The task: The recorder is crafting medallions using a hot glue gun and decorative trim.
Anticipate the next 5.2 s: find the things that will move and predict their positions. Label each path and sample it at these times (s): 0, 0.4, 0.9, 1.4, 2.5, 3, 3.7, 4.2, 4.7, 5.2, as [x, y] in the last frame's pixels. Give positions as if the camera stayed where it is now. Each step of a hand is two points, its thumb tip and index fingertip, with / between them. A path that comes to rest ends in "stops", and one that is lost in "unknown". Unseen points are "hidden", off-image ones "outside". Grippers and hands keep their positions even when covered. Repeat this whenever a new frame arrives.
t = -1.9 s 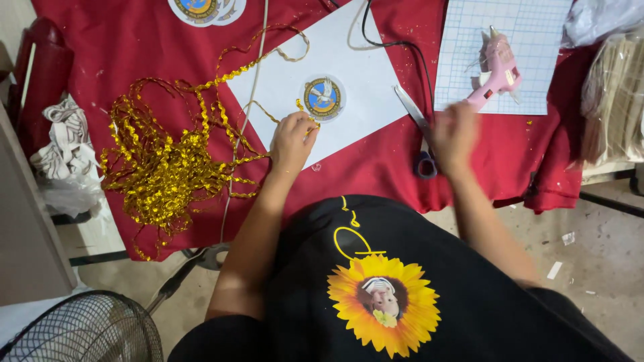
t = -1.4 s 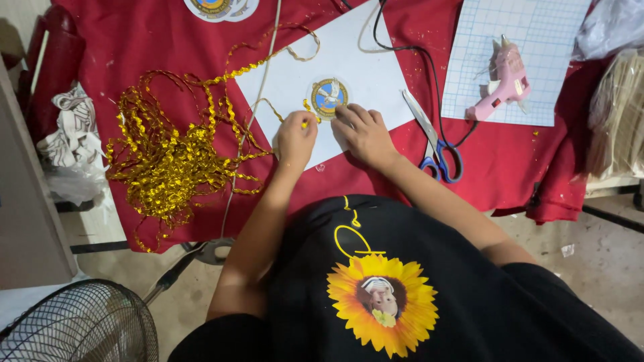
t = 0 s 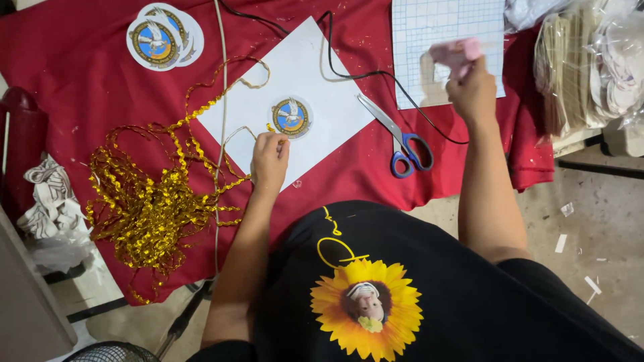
pink hot glue gun: [458, 57] [475, 44] [322, 128] [314, 128] [315, 127] [319, 126] [324, 125] [328, 124] [332, 122] [337, 119]
right hand: [453, 78]/[469, 62] [460, 62]/[469, 49] [333, 141]/[335, 145] [325, 139]/[329, 143] [325, 138]/[330, 143] [330, 137]/[335, 143] [335, 136]/[339, 140] [339, 134]/[344, 141] [343, 132]/[349, 141] [347, 128]/[349, 137]

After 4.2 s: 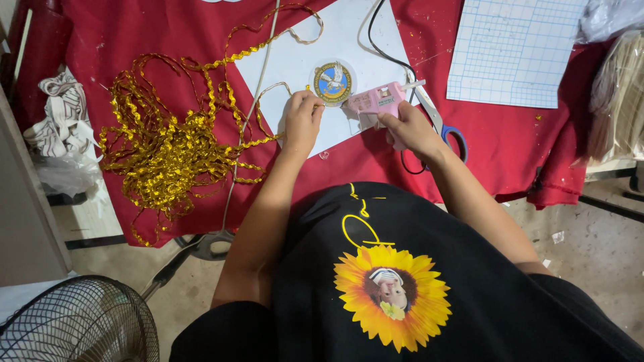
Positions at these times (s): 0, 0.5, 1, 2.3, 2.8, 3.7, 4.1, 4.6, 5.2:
pink hot glue gun: [379, 101] [384, 99] [390, 97] [395, 91] [390, 91] [519, 73] stops
gold decorative trim strand: [315, 100] [316, 100] [315, 100] [315, 99] [316, 98] [322, 107] [324, 113] [328, 109] [331, 105]
left hand: [322, 108]/[319, 103] [322, 109]/[319, 104] [322, 110]/[319, 104] [323, 110]/[319, 104] [323, 108]/[320, 104] [331, 118]/[323, 99] [333, 125]/[322, 108] [321, 115]/[325, 104] [323, 120]/[329, 108]
right hand: [381, 114]/[384, 122] [386, 113]/[389, 123] [391, 109]/[390, 119] [396, 104]/[395, 108] [388, 109]/[400, 95] [533, 90]/[528, 105] [340, 108]/[338, 128] [339, 119]/[341, 121] [345, 107]/[352, 111]

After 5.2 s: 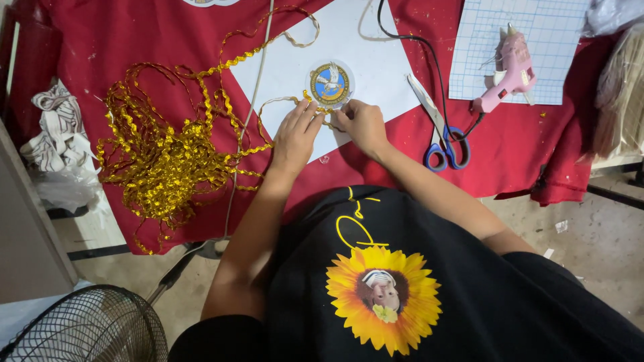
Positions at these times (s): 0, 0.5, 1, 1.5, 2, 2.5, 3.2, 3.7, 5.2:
left hand: [314, 126]/[320, 113] [313, 126]/[322, 111] [317, 126]/[323, 112] [317, 125]/[325, 109] [317, 126]/[325, 108] [319, 125]/[326, 110] [320, 125]/[328, 109] [320, 127]/[329, 109] [328, 123]/[336, 104]
right hand: [337, 111]/[344, 115] [337, 108]/[345, 114] [337, 108]/[344, 113] [336, 109]/[344, 113] [340, 114]/[351, 111] [344, 104]/[349, 105] [342, 105]/[349, 106] [349, 105]/[352, 102] [347, 101]/[351, 97]

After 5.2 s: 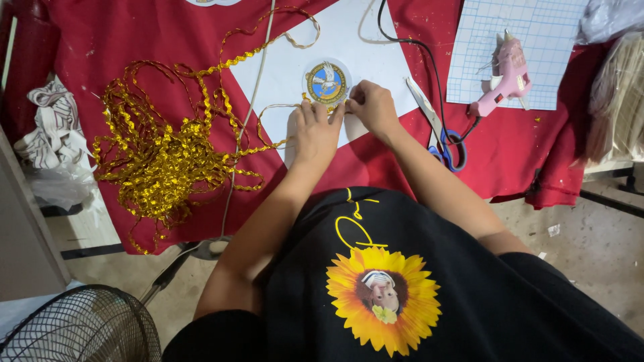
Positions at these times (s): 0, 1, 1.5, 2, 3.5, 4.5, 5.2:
right hand: [351, 101]/[355, 97] [355, 94]/[356, 91] [360, 97]/[361, 92] [355, 92]/[359, 88] [351, 94]/[356, 88] [354, 84]/[357, 78] [354, 88]/[358, 76]

